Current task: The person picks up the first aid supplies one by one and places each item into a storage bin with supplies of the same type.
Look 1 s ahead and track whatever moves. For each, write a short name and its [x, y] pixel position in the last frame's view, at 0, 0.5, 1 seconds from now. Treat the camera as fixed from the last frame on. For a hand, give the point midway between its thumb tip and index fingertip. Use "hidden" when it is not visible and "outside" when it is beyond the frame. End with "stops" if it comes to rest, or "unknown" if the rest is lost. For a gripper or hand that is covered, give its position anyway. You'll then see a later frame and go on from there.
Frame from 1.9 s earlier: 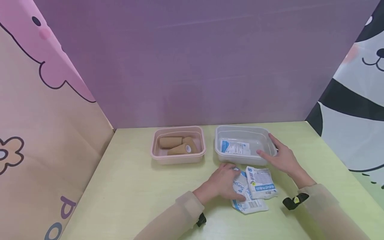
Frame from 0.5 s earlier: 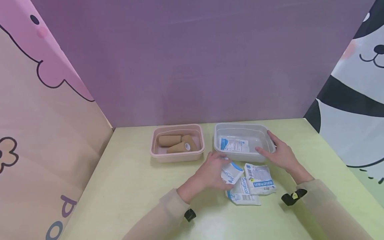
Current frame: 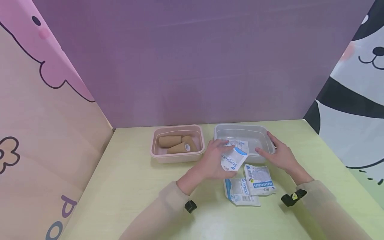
white and blue surgical packet: [234, 158] [233, 142] [234, 136]
left hand: [240, 157] [239, 142] [240, 136]

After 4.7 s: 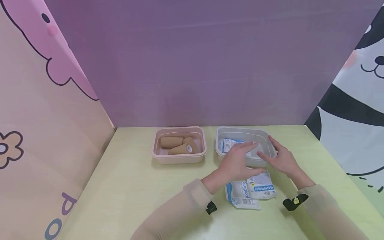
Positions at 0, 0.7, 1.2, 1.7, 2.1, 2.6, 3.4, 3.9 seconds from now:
white packet with blue band and yellow mark: [260, 185] [260, 185] [260, 185] [261, 184] [262, 185] [261, 186] [259, 177] [251, 157]
left hand: [266, 155] [267, 174] [269, 180] [269, 182] [268, 184] [268, 183] [263, 180] [253, 163]

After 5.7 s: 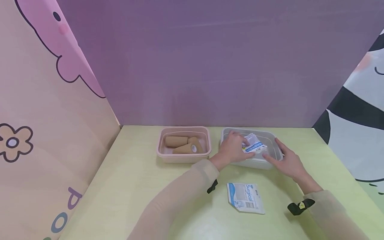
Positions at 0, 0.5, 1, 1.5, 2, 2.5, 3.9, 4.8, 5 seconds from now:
left hand: [257, 148] [256, 149] [258, 149] [255, 149] [258, 149] [261, 146] [261, 173] [258, 187] [258, 189]

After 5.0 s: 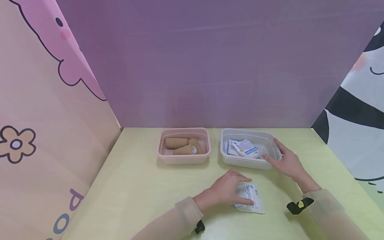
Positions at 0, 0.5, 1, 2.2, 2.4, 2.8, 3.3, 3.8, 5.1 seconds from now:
white and blue surgical packet with cut corner: [247, 199] [247, 199] [249, 199] [250, 187] [251, 180] [249, 165] [241, 147] [240, 142] [246, 143]
left hand: [258, 188] [257, 191] [256, 197] [254, 187] [255, 181] [253, 167] [245, 150] [244, 145] [250, 146]

